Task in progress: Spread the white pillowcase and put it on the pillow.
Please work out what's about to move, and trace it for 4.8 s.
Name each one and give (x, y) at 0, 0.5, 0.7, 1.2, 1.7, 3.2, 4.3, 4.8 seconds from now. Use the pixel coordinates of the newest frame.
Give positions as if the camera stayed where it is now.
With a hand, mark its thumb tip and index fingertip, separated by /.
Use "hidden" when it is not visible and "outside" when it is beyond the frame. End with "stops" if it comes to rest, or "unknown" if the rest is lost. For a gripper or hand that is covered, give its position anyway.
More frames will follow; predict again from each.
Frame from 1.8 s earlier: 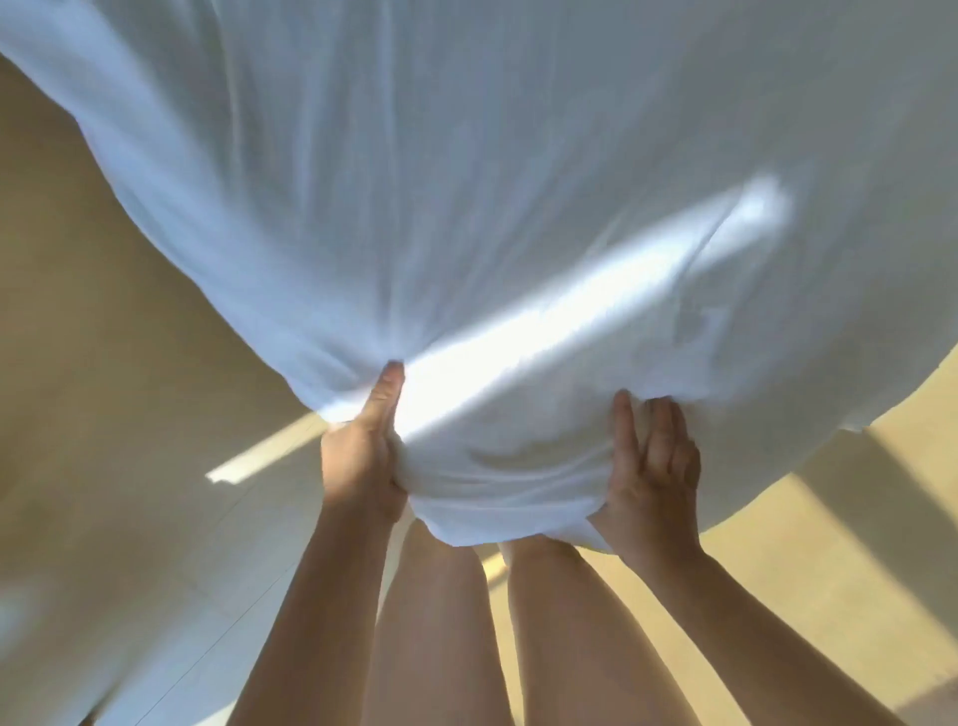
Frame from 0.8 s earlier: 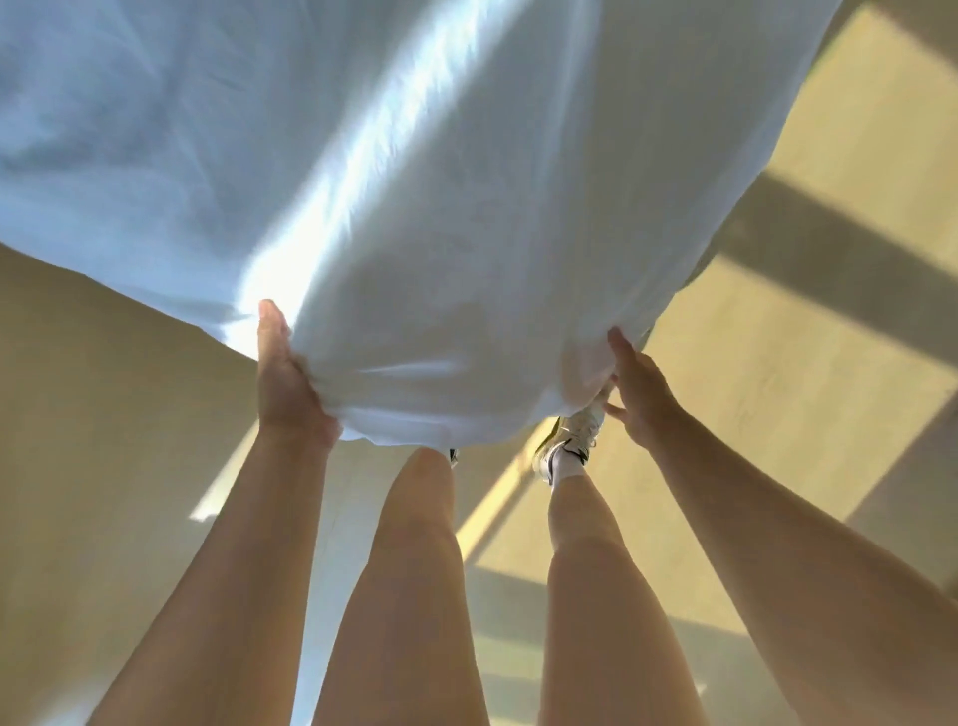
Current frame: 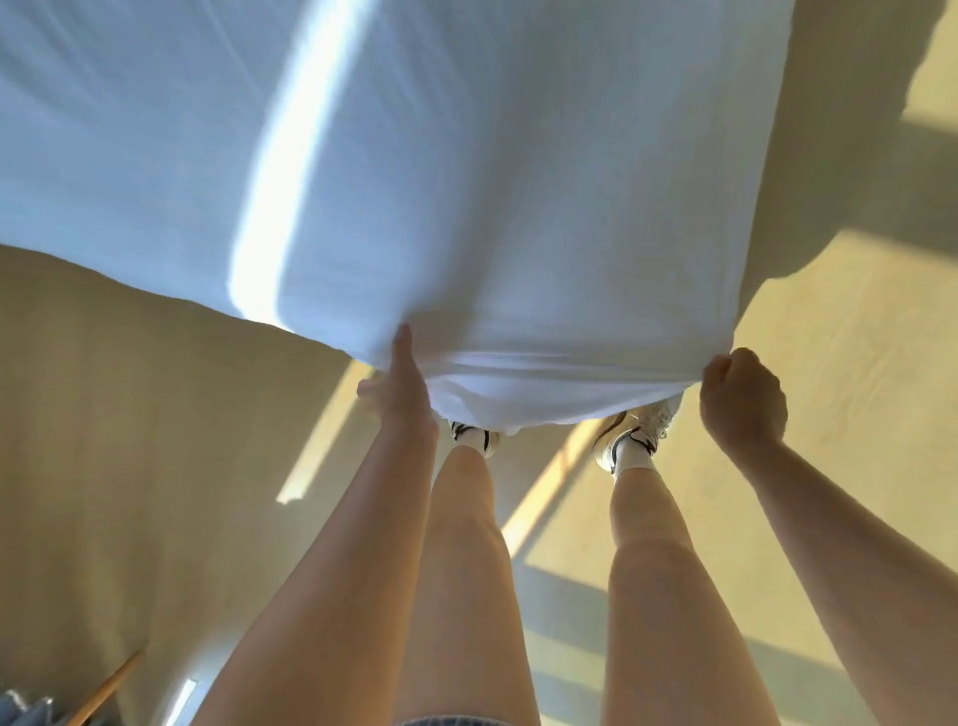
white duvet: (404, 180) (436, 167) outside stops
left hand: (406, 324)/(390, 363) (564, 394)/(511, 366) (674, 434)/(623, 427) outside outside unknown
right hand: (727, 354)/(724, 371) (655, 435)/(652, 435) (859, 442)/(845, 442) outside outside unknown

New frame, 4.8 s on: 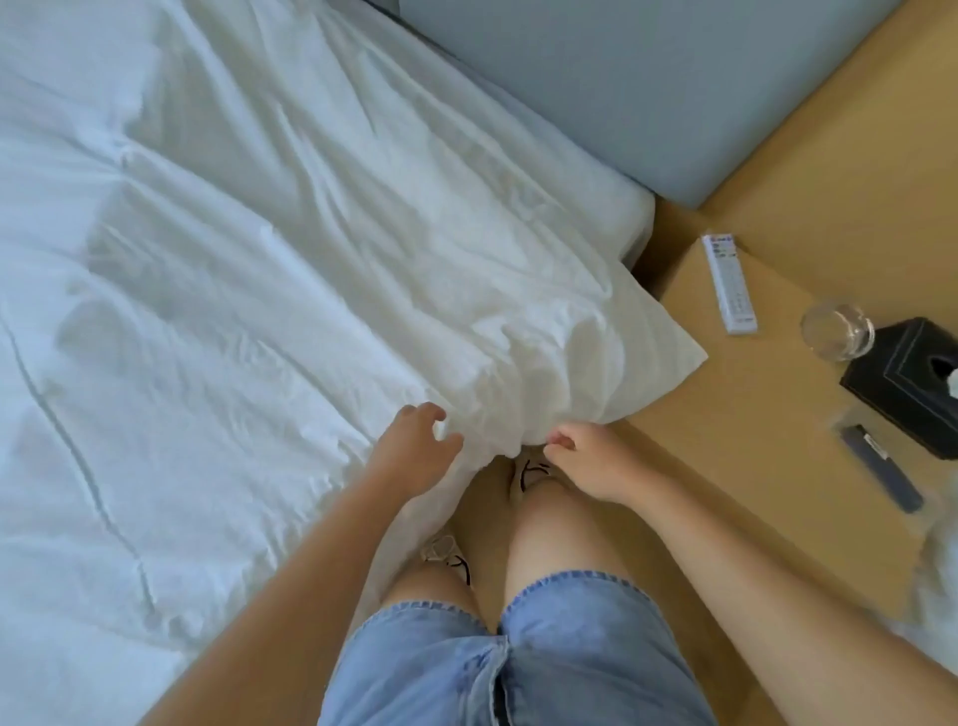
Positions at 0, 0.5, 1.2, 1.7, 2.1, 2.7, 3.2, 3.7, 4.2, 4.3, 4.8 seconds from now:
white duvet: (254, 314) (409, 263) (520, 169) (495, 246) (501, 253) (480, 309) (500, 367) (482, 400) (455, 458) (443, 477) (442, 497)
left hand: (459, 429)/(441, 407) (590, 266)/(534, 284) (680, 134)/(689, 146) (646, 315)/(623, 275) (546, 384)/(539, 350) (601, 399)/(561, 357) (538, 437)/(532, 435) (505, 512)/(505, 525) (437, 574)/(457, 536) (422, 583)/(434, 547) (485, 606)/(501, 597)
right hand: (547, 441)/(543, 447) (586, 274)/(610, 269) (717, 145)/(731, 147) (661, 246)/(681, 221) (599, 344)/(595, 362) (663, 345)/(646, 350) (584, 413)/(578, 400) (587, 431)/(569, 444) (549, 458)/(551, 463) (549, 455)/(555, 458) (550, 515)/(577, 527)

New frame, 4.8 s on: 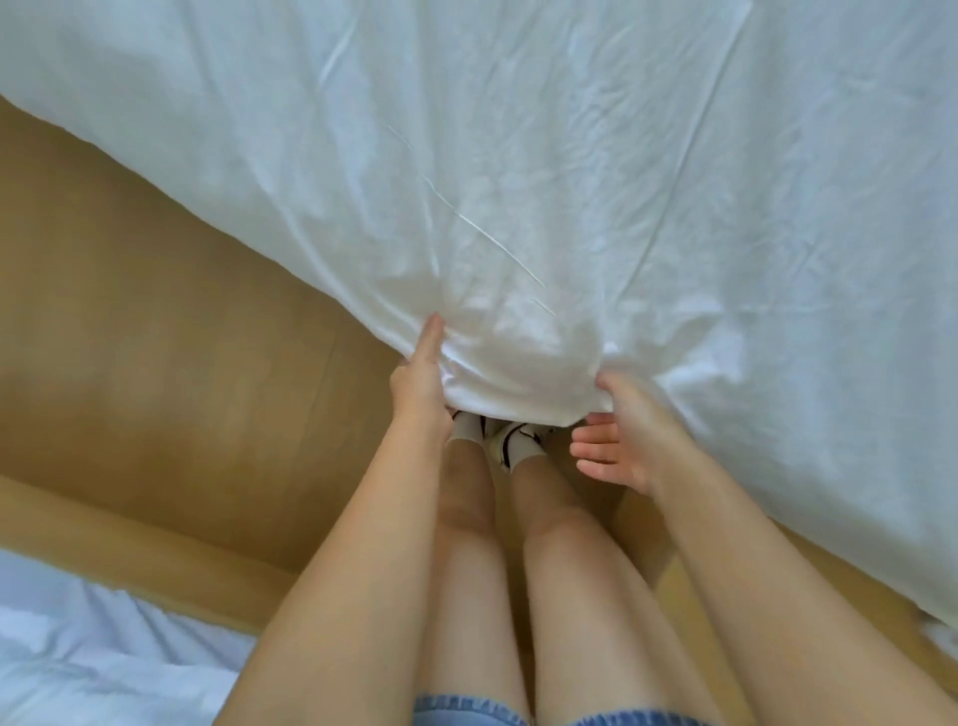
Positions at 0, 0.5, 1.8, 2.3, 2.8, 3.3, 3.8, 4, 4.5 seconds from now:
white duvet: (569, 210) (520, 133) outside outside outside outside outside outside outside
left hand: (442, 317)/(452, 338) (292, 279)/(316, 281) (129, 164)/(137, 147) (23, 84)/(79, 94) outside/(11, 143) outside outside outside outside
right hand: (584, 377)/(574, 417) (455, 232)/(507, 230) (141, 125)/(163, 132) (36, 39)/(55, 55) outside outside outside (33, 79)/(67, 82) outside

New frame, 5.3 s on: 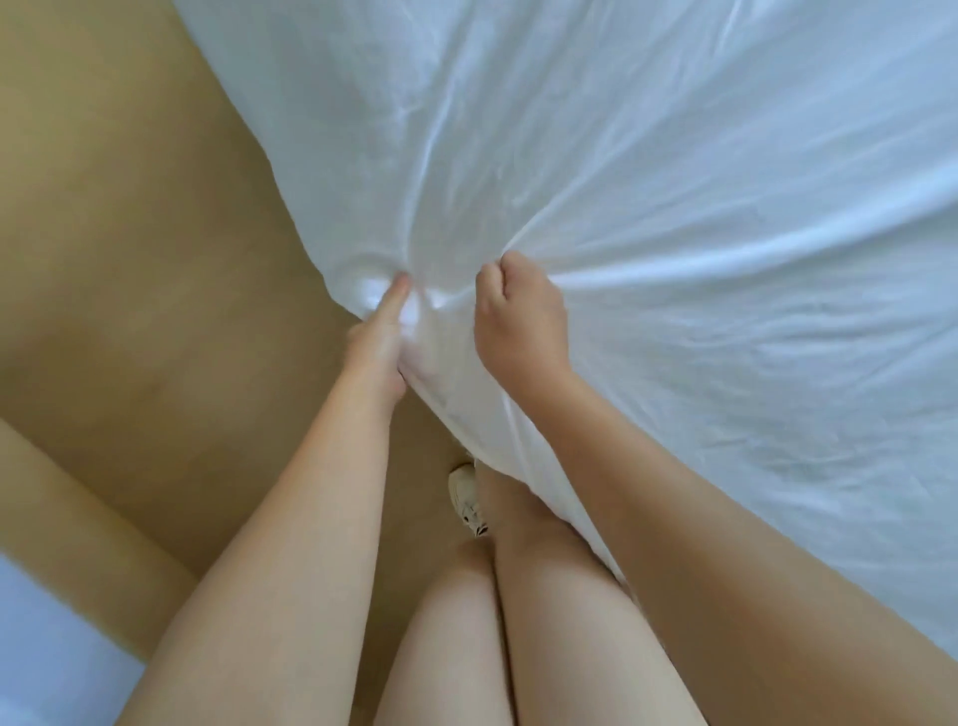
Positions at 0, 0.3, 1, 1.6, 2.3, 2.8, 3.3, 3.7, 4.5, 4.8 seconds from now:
white duvet: (659, 240) (610, 159) outside outside outside outside outside outside outside outside
left hand: (416, 272)/(418, 289) (370, 109)/(399, 116) (178, 51)/(161, 73) outside outside outside outside outside outside outside
right hand: (498, 270)/(502, 301) (489, 228)/(511, 260) outside outside outside outside outside outside outside outside

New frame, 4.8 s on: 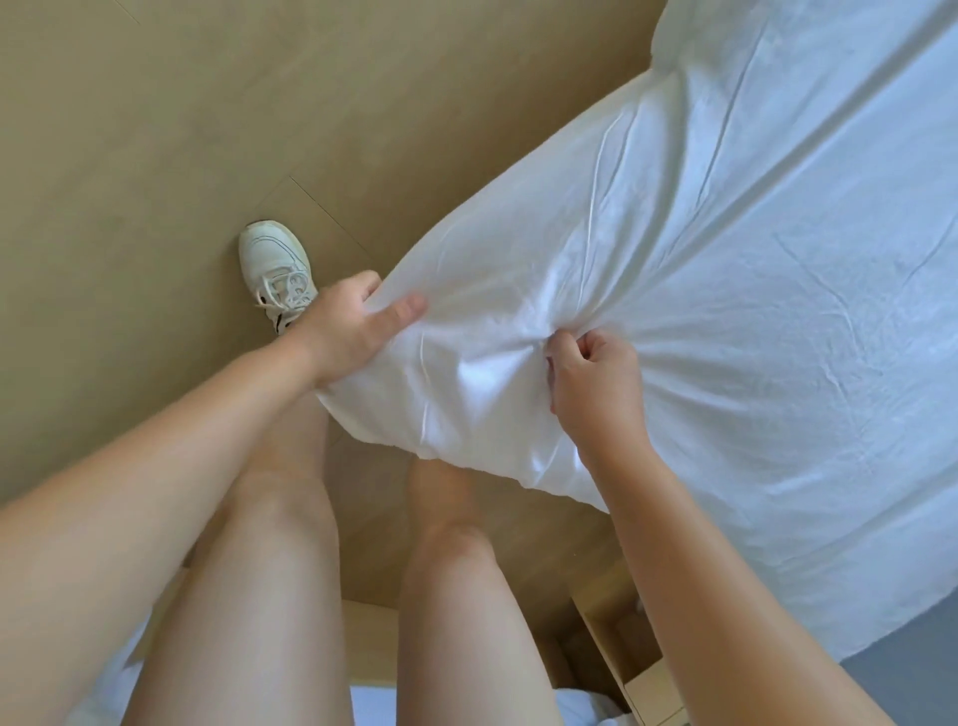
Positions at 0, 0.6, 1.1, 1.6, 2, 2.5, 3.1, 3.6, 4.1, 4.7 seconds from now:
white duvet: (748, 299) outside outside outside outside outside outside outside outside (880, 382)
left hand: (429, 296)/(385, 318) (507, 227)/(475, 214) outside/(853, 7) outside outside outside outside outside outside (866, 361)/(859, 425)
right hand: (563, 339)/(561, 369) (637, 253)/(660, 295) (955, 95)/outside outside outside outside outside outside outside (666, 394)/(594, 389)

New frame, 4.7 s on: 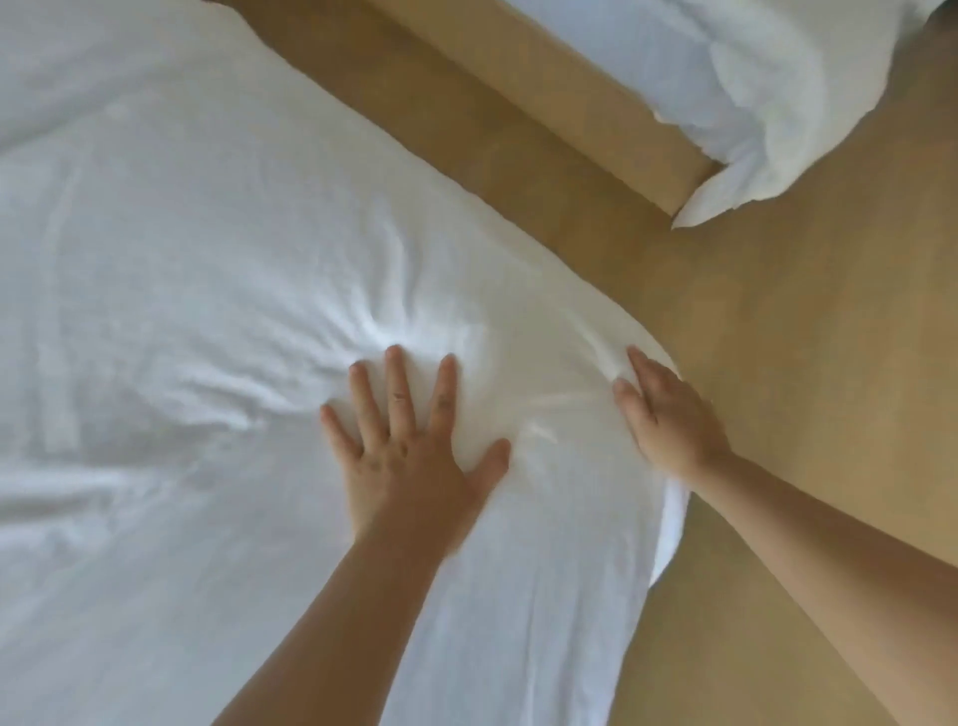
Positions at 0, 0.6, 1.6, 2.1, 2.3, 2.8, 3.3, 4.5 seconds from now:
white duvet: (284, 389) (512, 388) (477, 404) (510, 414) (492, 410) (360, 536) outside outside
left hand: (507, 439)/(443, 351) (648, 503)/(622, 439) (620, 504)/(632, 443) (620, 503)/(628, 442) (615, 503)/(618, 445) (564, 620)/(575, 567) outside outside
right hand: (618, 382)/(621, 375) (667, 419)/(681, 450) (651, 467)/(637, 488) (635, 531)/(620, 551) (622, 518)/(600, 532) (611, 586)/(571, 596) outside outside

